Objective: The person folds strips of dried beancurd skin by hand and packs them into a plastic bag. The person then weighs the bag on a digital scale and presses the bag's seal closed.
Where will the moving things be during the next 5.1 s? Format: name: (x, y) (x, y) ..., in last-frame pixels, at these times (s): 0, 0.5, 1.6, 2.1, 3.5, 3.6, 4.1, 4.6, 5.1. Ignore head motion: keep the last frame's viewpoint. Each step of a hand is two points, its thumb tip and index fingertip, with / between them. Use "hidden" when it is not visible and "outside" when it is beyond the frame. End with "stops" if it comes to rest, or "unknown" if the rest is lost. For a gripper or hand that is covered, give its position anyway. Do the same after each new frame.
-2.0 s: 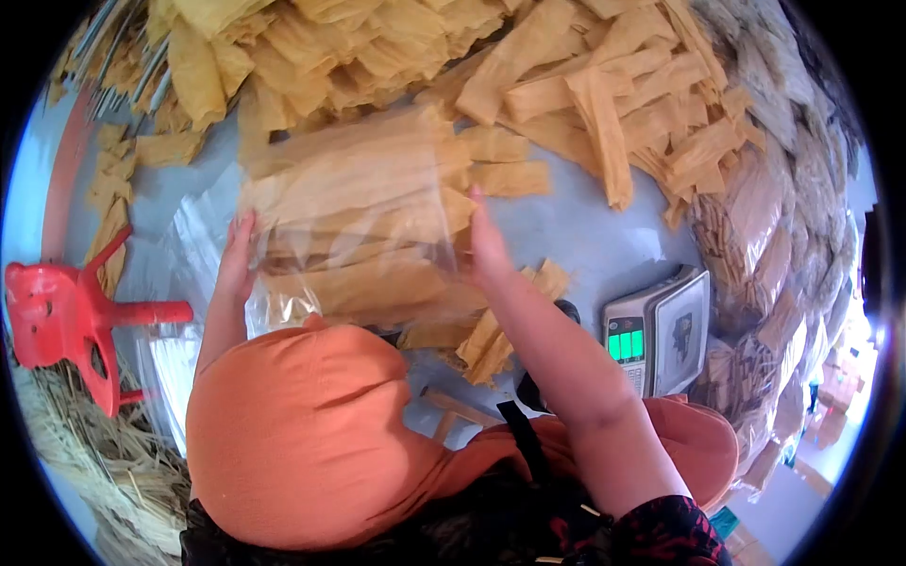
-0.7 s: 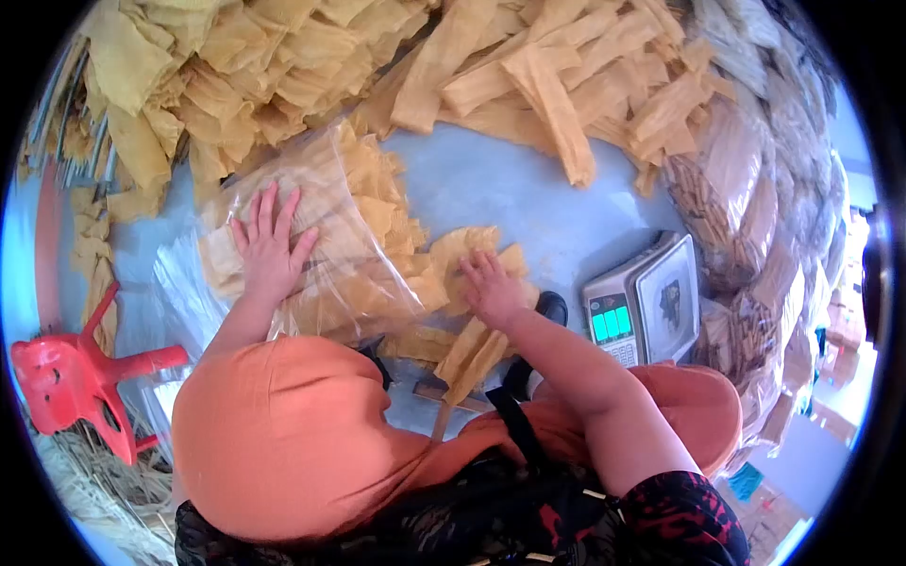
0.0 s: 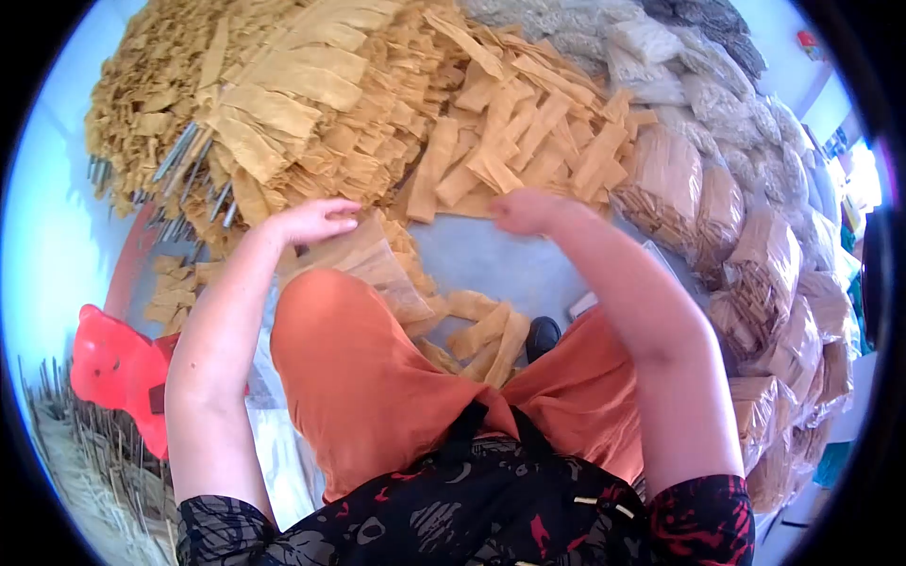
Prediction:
bunch of long beancurd skin strips: (498, 174) (498, 174) (494, 223) (514, 242) (519, 254) (523, 257) (531, 231) (521, 242) (509, 253)
left hand: (357, 226)/(360, 207) (414, 232)/(418, 207) (457, 211)/(460, 214) (493, 213)/(485, 218) (501, 263)/(501, 262) (509, 259)/(505, 258) (499, 187)/(512, 203) (527, 199)/(502, 182) (508, 222)/(503, 219)
right hand: (500, 229)/(490, 209) (536, 204)/(526, 184) (512, 239)/(521, 230) (538, 261)/(535, 261) (539, 263)/(530, 251) (538, 260)/(528, 246) (547, 242)/(537, 226) (528, 242)/(526, 226) (549, 246)/(561, 226)

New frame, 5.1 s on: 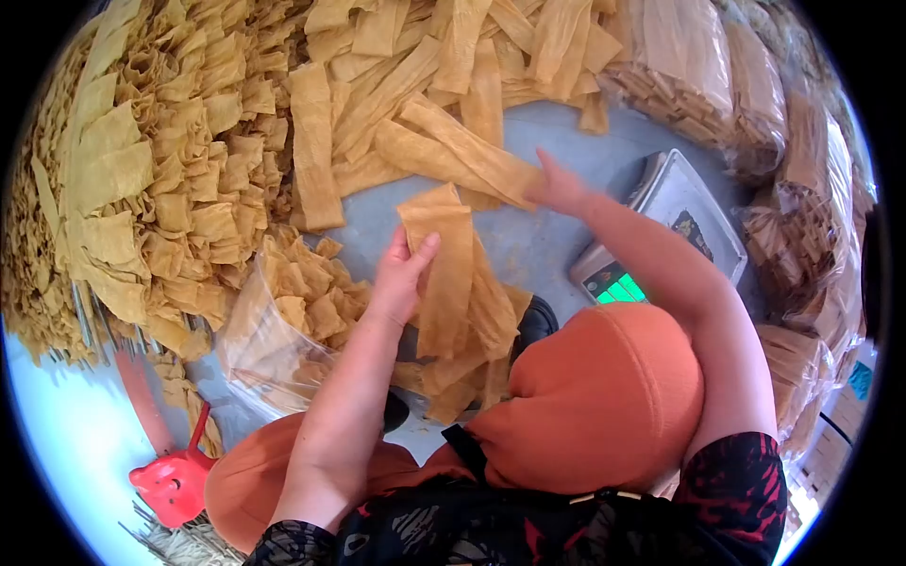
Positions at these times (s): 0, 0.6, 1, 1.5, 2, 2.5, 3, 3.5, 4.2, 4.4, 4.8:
bunch of long beancurd skin strips: (453, 276) (469, 248) (470, 214) (490, 242) (497, 231) (514, 230) (519, 228) (522, 203) (497, 221) (493, 221) (480, 241)
long beancurd skin strip: (314, 144) (314, 144) (314, 144) (314, 144) (362, 142) (381, 145) (388, 140) (423, 202) (486, 140) (512, 116) (512, 116)
left hand: (434, 235)/(428, 215) (466, 252)/(456, 210) (451, 206)/(432, 168) (414, 178)/(395, 168) (379, 220)/(352, 201) (424, 193)/(398, 189) (437, 174)/(434, 177) (487, 192)/(503, 191) (463, 172)/(465, 170) (462, 180)/(467, 176) (448, 198)/(458, 190)
right hand: (523, 194)/(533, 153) (521, 158)/(497, 162) (497, 179)/(491, 156) (473, 241)/(473, 184) (484, 230)/(484, 179) (501, 214)/(505, 168) (507, 210)/(510, 169) (519, 182)/(509, 164) (498, 195)/(487, 177) (486, 205)/(483, 179) (470, 233)/(485, 180)

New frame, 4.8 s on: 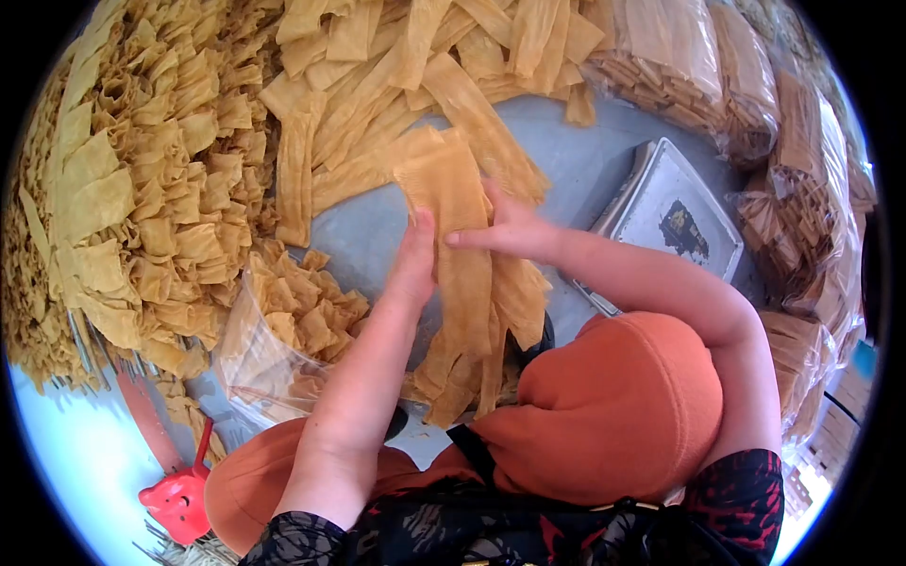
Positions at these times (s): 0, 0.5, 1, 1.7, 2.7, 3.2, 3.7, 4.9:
clear plastic bag of beancurd skin: (278, 337) (278, 337) (278, 337) (278, 337) (278, 337) (278, 337) (301, 327) (291, 352)
bunch of long beancurd skin strips: (464, 248) (437, 262) (411, 274) (334, 428) (365, 484) (345, 494) (327, 389) (298, 371)
long beancurd skin strip: (484, 127) (475, 127) (440, 200) (286, 519) hidden hidden hidden hidden
left hand: (428, 206)/(440, 195) (404, 219)/(414, 216) (352, 228)/(386, 213) (200, 396)/(230, 335) (268, 488)/(255, 416) (178, 483)/(192, 379) (248, 332)/(251, 331) (240, 377)/(231, 379)
right hand: (452, 241)/(466, 183) (498, 181)/(512, 171) (484, 232)/(471, 200) (437, 418)/(355, 352) (352, 522)/(348, 401) (329, 529)/(292, 423) (316, 423)/(301, 324) (295, 383)/(290, 358)

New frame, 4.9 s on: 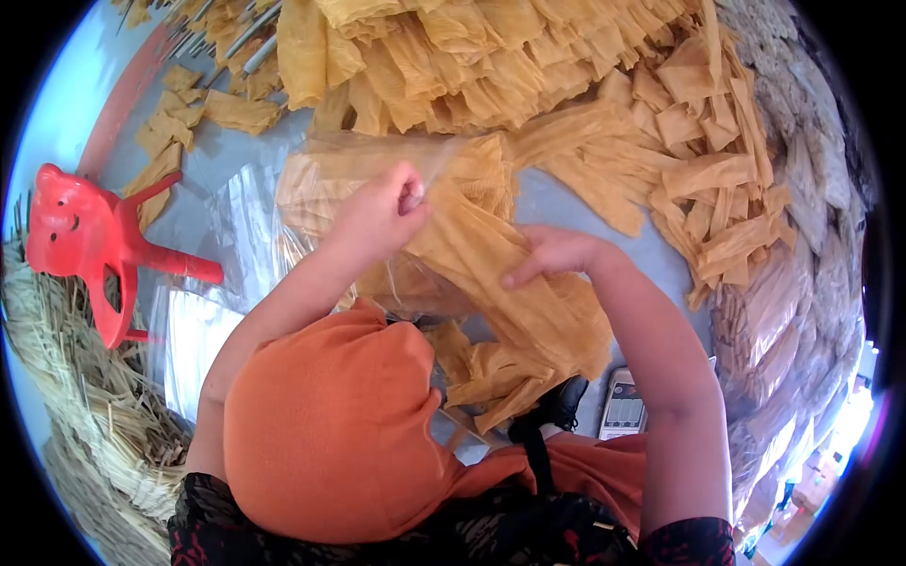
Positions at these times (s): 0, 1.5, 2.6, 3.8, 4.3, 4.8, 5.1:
clear plastic bag of beancurd skin: (375, 219) (388, 228) (391, 220) (606, 357) (591, 356) (637, 412) (640, 404)
bunch of long beancurd skin strips: (503, 276) (483, 246) hidden hidden hidden hidden hidden
left hand: (427, 209)/(410, 197) (252, 189)/(261, 198) (451, 217)/(448, 195) (578, 415)/(567, 405) (593, 383)/(568, 390) (749, 386)/(726, 408) (778, 336)/(750, 356)
right hand: (507, 287)/(484, 252) (579, 188)/(585, 179) (527, 274)/(505, 271) (698, 443)/(692, 417) (691, 454)/(677, 459) (769, 508)/(749, 513) (770, 505)/(748, 509)

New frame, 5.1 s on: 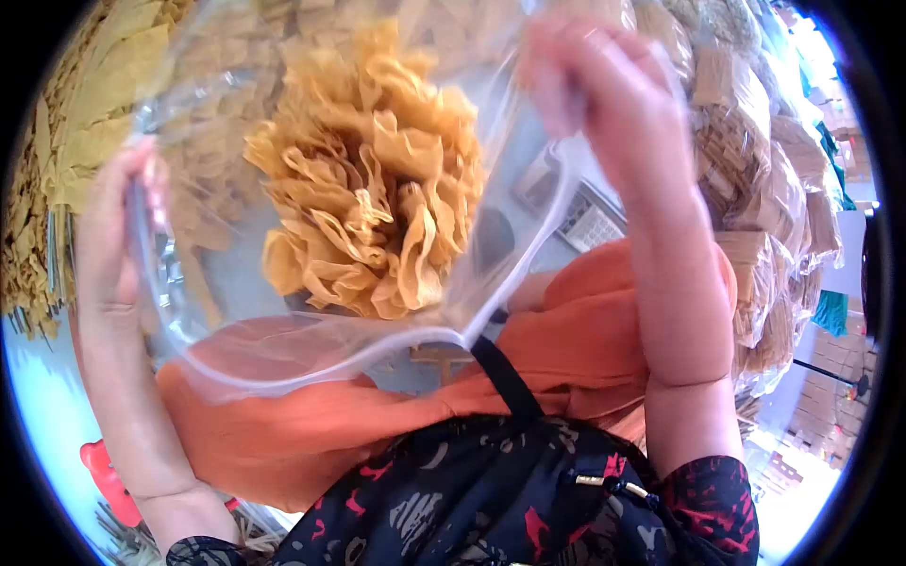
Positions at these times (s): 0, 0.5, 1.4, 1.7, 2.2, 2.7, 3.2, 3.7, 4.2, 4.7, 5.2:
clear plastic bag of beancurd skin: (365, 191) (339, 225) (289, 269) (290, 258) (292, 261) (289, 259) (269, 213) (485, 70) (642, 144) (621, 171) (613, 154)
left hand: (145, 137)/(156, 153) (214, 184)/(225, 212) (211, 237)/(223, 258) (197, 296)/(190, 315) (229, 279)/(223, 281) (181, 267)/(191, 260) (141, 228)/(148, 225) outside (605, 68)/(601, 69) (568, 72)/(537, 64) (431, 384)/(433, 365)
right hand: (544, 28)/(540, 81) (385, 116)/(393, 127) (371, 198)/(379, 187) (395, 225)/(402, 212) (421, 202)/(432, 207) (412, 209)/(418, 227) (410, 150)/(406, 153) (743, 22)/(729, 17) (740, 206)/(736, 199) (713, 214)/(706, 222) (734, 187)/(741, 185)

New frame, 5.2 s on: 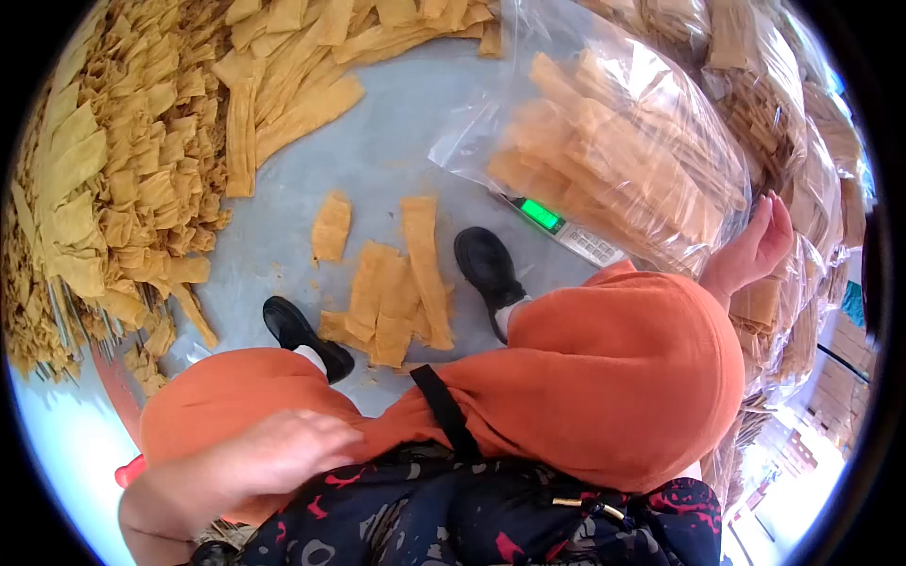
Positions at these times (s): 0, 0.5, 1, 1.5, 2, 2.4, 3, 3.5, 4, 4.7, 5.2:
clear plastic bag of beancurd skin: (616, 149) (616, 149) (616, 149) (616, 149) (616, 149) (616, 149) (600, 141) (606, 136) (622, 147) (588, 141) (578, 132)
short beancurd skin piece: (368, 290) (368, 290) (388, 286) (343, 246) (356, 248) (349, 143) (455, 44) (569, 64) hidden hidden hidden
left hand: (347, 465)/(357, 440) (342, 430)/(352, 390) (388, 294)/(366, 277) (395, 308)/(389, 285) (346, 275)/(323, 252) (339, 179)/(336, 172) (425, 42)/(416, 37) (555, 39)/(553, 41) (567, 5)/(584, 11) (316, 366)/(331, 335) (300, 395)/(304, 350)
right hand: (768, 206)/(777, 202) (734, 167)/(741, 158) (741, 132)/(722, 98) (751, 139)/(734, 105) (743, 135)/(729, 112) (538, 58)/(515, 39) (540, 0)/outside outside (520, 19)/outside (536, 19)/outside (567, 4)/outside

